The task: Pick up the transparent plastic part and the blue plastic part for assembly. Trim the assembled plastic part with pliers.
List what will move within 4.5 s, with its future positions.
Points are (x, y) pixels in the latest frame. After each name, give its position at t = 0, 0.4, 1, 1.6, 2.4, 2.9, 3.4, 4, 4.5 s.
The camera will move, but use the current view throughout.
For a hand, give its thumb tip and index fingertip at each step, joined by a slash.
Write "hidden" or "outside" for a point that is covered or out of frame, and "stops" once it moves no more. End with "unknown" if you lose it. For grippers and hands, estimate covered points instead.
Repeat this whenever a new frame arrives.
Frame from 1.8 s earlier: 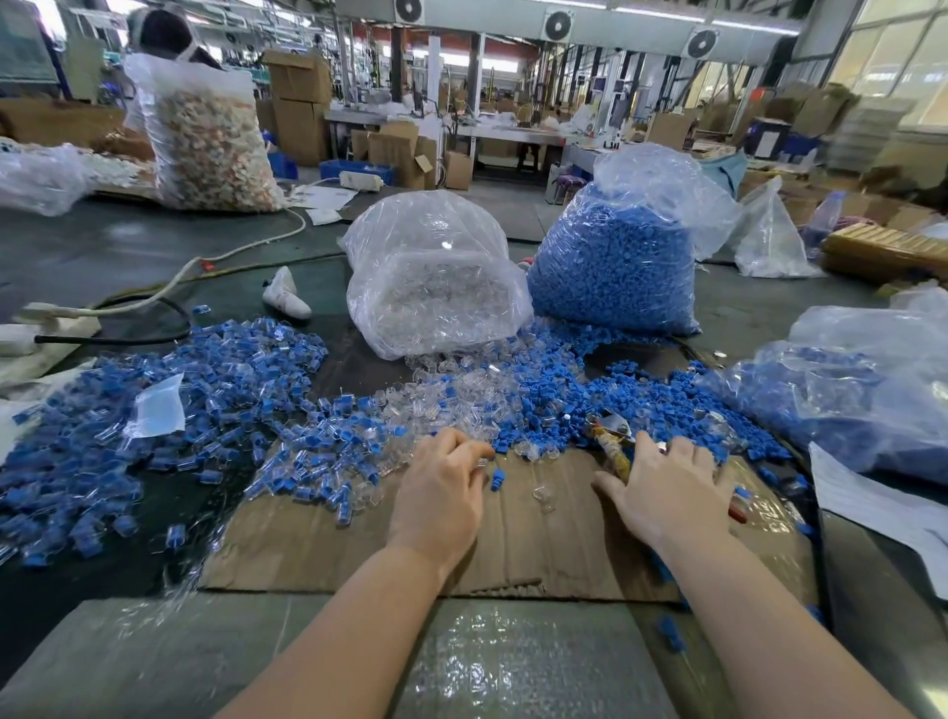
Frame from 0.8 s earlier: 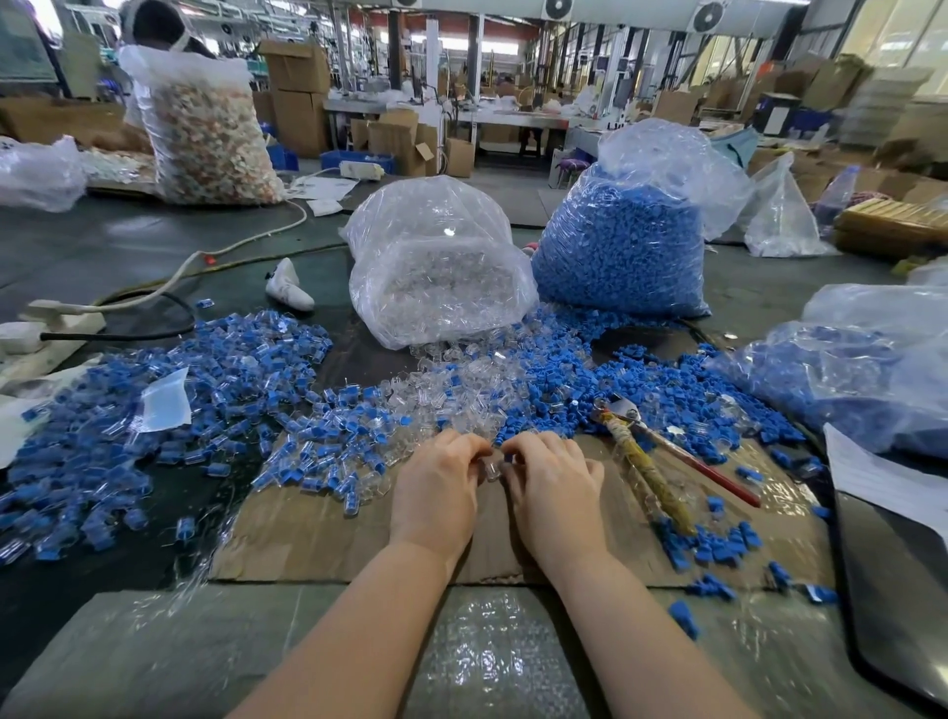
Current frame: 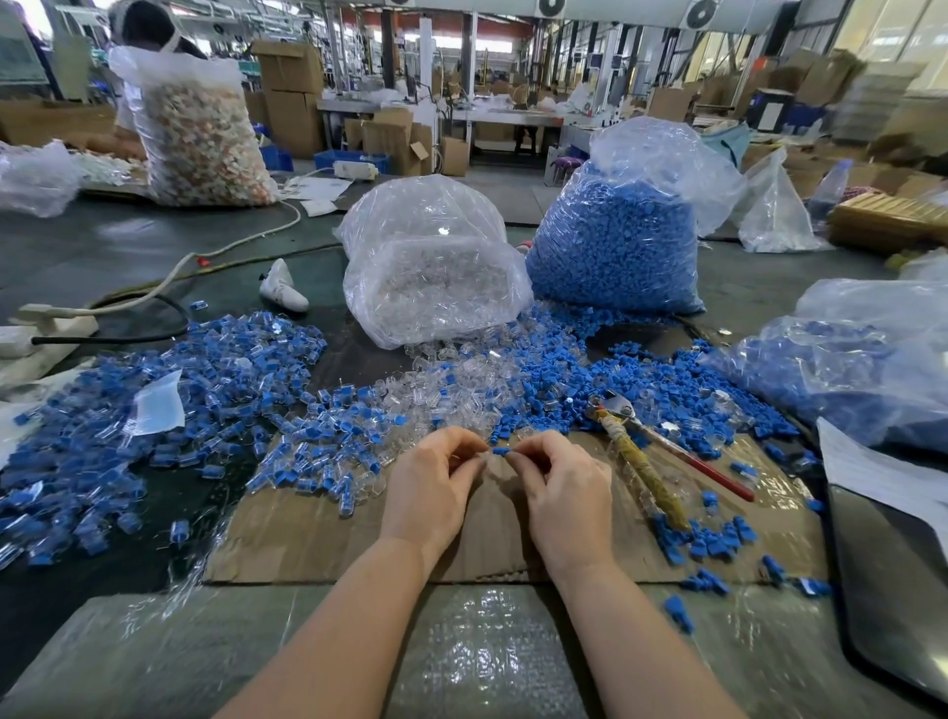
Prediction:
pliers with yellow and red handles: (652, 454) (652, 454) (652, 454) (652, 454) (652, 454) (652, 454) (626, 437) (566, 423) (536, 464)
small blue plastic part: (501, 451) (495, 453) (496, 455) (493, 457) (495, 460) (494, 458) (494, 456) (482, 416) (476, 412)
small transparent plastic part: (486, 454) (483, 451) (485, 456) (484, 457) (486, 458) (486, 457) (488, 454) (476, 416) (470, 414)
left hand: (483, 457)/(491, 447) (483, 451)/(488, 447) (486, 457)/(498, 452) (484, 455)/(492, 452) (487, 458)/(494, 451) (489, 457)/(494, 450) (490, 455)/(491, 452) (475, 418)/(476, 413) (463, 417)/(467, 414)
right hand: (509, 446)/(508, 453) (500, 450)/(505, 462) (491, 457)/(498, 462) (488, 465)/(488, 453) (473, 470)/(477, 448) (485, 472)/(484, 449) (606, 448)/(663, 424) (561, 446)/(571, 462) (543, 487)/(539, 485)

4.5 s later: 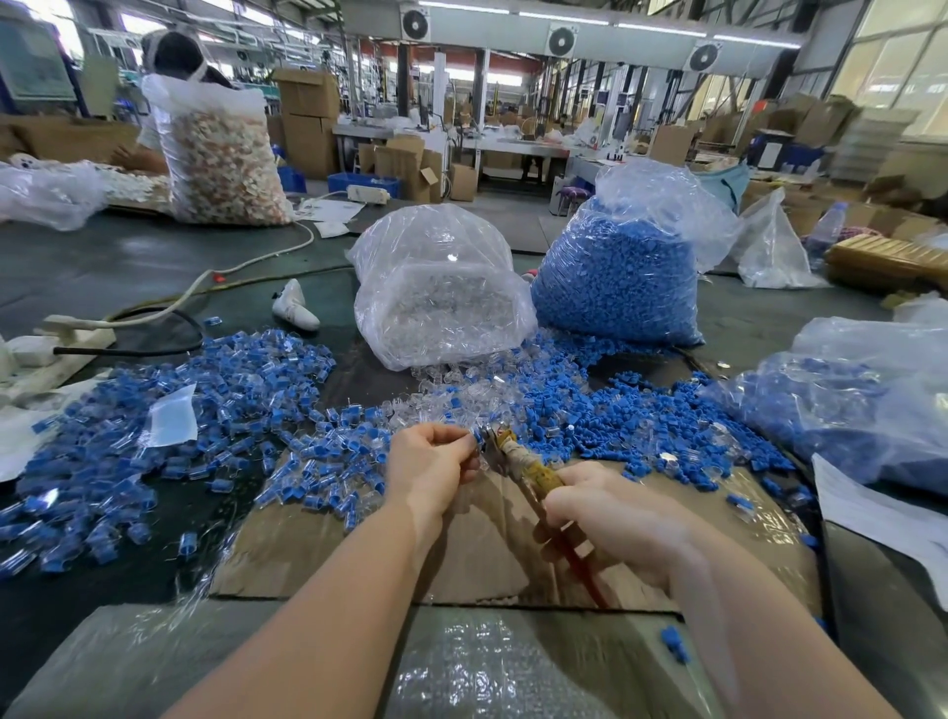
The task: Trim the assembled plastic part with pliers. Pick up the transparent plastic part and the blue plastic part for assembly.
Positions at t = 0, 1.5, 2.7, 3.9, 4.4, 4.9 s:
pliers with yellow and red handles: (539, 489) (612, 462) (636, 484) stops
small blue plastic part: hidden hidden hidden (538, 478) (524, 475) (518, 479)
left hand: (467, 440)/(471, 438) (372, 419)/(379, 410) (517, 472)/(525, 449) (493, 463)/(511, 465) (498, 479)/(506, 461) (502, 481)/(507, 471)
right hand: (544, 512)/(540, 510) (602, 475)/(620, 440) (583, 451)/(568, 428) (536, 482)/(529, 470) (528, 477)/(530, 479) (524, 475)/(526, 483)

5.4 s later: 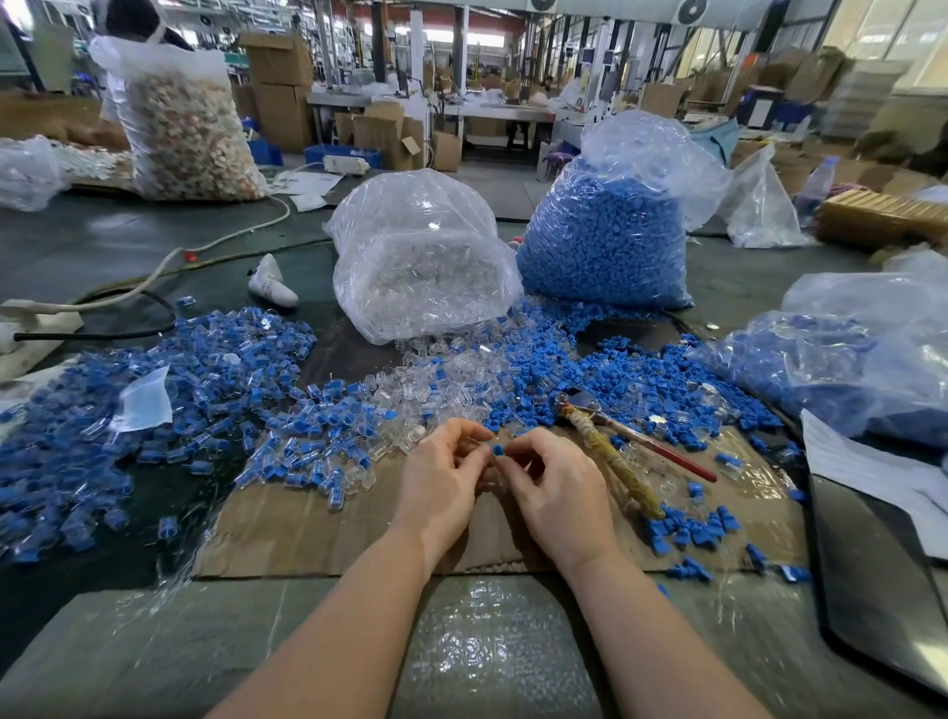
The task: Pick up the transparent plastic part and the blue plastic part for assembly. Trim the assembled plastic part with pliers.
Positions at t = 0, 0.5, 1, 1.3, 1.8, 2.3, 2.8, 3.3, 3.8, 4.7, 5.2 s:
pliers with yellow and red handles: (618, 446) (618, 446) (618, 446) (601, 438) (602, 414) (539, 442) (530, 447) (531, 447) (533, 450) (542, 447) (604, 427)
small blue plastic part: (498, 449) (499, 452) (497, 451) (497, 449) (492, 443) (474, 412) (469, 408) (471, 406) (473, 407) (471, 406) hidden
small transparent plastic part: (489, 448) (491, 449) (491, 447) (491, 445) (486, 440) (468, 412) (462, 408) (465, 406) (467, 408) (465, 406) hidden
left hand: (485, 448)/(496, 438) (489, 446)/(499, 440) (491, 448)/(493, 443) (488, 449)/(494, 442) (484, 445)/(488, 437) (468, 415)/(468, 411) (458, 412)/(460, 406) (458, 410)/(463, 405) (461, 409)/(466, 405) (458, 409)/(463, 403) (354, 393)/(366, 386)
right hand: (498, 454)/(502, 453) (499, 459)/(491, 438) (531, 437)/(544, 404) (583, 444)/(640, 420) (593, 416)/(617, 438) (539, 473)/(537, 474) (533, 479)/(527, 479) (536, 476)/(527, 478) (529, 471)/(529, 478) (551, 483)/(542, 478) (601, 440)/(609, 415)

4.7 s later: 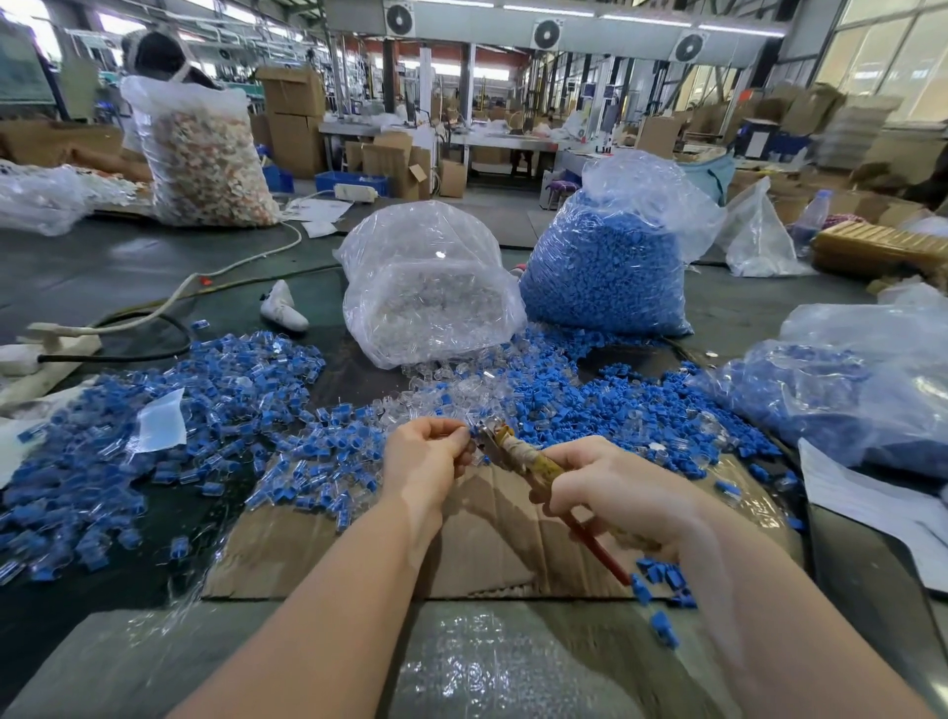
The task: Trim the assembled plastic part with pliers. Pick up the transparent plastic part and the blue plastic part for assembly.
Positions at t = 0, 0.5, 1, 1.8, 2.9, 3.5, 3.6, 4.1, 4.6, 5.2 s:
pliers with yellow and red handles: (542, 474) (603, 454) (605, 456) (626, 472) stops
left hand: (462, 434)/(466, 428) (361, 418)/(373, 411) (446, 444)/(454, 421) (504, 476)/(504, 442) (507, 486)/(507, 470) (480, 466)/(490, 434) (479, 470)/(487, 446) (487, 470)/(492, 471) stops
right hand: (551, 509)/(543, 504) (601, 466)/(609, 442) (588, 460)/(615, 429) (520, 459)/(500, 446) (508, 470)/(496, 458) (519, 464)/(509, 448) (512, 466)/(504, 459) (502, 470)/(502, 458) (526, 474)/(511, 452) (509, 475)/(506, 475)

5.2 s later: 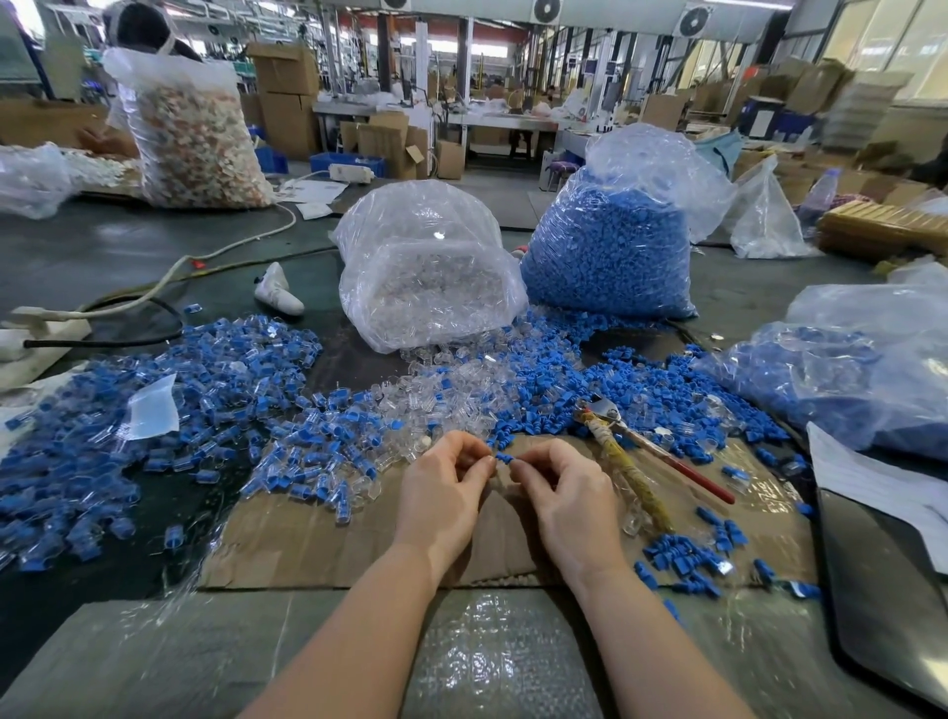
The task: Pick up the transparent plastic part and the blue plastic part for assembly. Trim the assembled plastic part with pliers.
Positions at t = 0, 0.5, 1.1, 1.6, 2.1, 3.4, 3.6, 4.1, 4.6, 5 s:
pliers with yellow and red handles: (633, 458) (633, 458) (633, 458) (633, 458) (607, 434) (537, 471) (533, 472) (537, 472) (565, 440) (626, 437)
small blue plastic part: (505, 458) (502, 463) (504, 465) (503, 464) (500, 463) (472, 419) (474, 421) (475, 422) hidden hidden
small transparent plastic part: (492, 455) (489, 454) (495, 461) (494, 461) (494, 459) (466, 419) (468, 421) (469, 422) hidden hidden
left hand: (490, 456)/(497, 455) (487, 453)/(493, 450) (494, 460)/(504, 460) (494, 458)/(508, 451) (495, 461)/(501, 454) (462, 424)/(464, 416) (464, 420)/(466, 415) (466, 424)/(470, 415) (437, 408)/(440, 408) (345, 417)/(359, 398)
right hand: (512, 462)/(509, 461) (502, 470)/(509, 485) (499, 464)/(503, 476) (500, 471)/(497, 452) (585, 430)/(619, 408) (539, 514)/(533, 499) (545, 516)/(532, 504) (543, 498)/(533, 507) (561, 488)/(553, 449) (602, 447)/(647, 420)

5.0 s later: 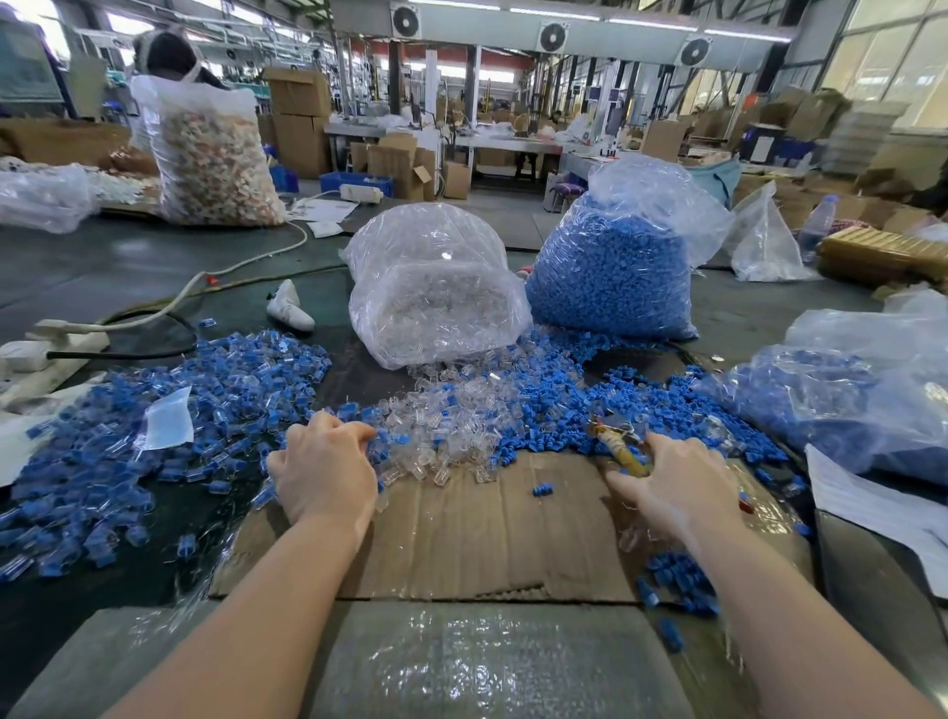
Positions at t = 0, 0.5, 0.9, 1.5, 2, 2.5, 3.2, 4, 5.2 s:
pliers with yellow and red handles: (627, 455) (625, 458) (651, 476) (651, 476) (651, 476) (651, 476) (651, 476) (651, 476) (539, 482)
small blue plastic part: (542, 489) (542, 489) (534, 486) (520, 482) (514, 476) (506, 480) (506, 481) (505, 483) (481, 437)
small transparent plastic part: hidden hidden (486, 474) (487, 480) (495, 474) (496, 478) (497, 478) (498, 479) (475, 438)
left hand: (354, 432)/(368, 413) (473, 462)/(483, 445) (492, 468)/(488, 444) (498, 478)/(499, 464) (493, 476)/(501, 467) (494, 479)/(504, 467) (495, 478)/(509, 467) (500, 478)/(506, 471) (473, 446)/(478, 436)
right hand: (603, 465)/(647, 440) (603, 465)/(646, 435) (542, 472)/(527, 465) (523, 480)/(516, 468) (520, 476)/(521, 477) (511, 481)/(516, 491) (503, 488)/(497, 465) (575, 450)/(601, 421) (539, 512)/(543, 513)

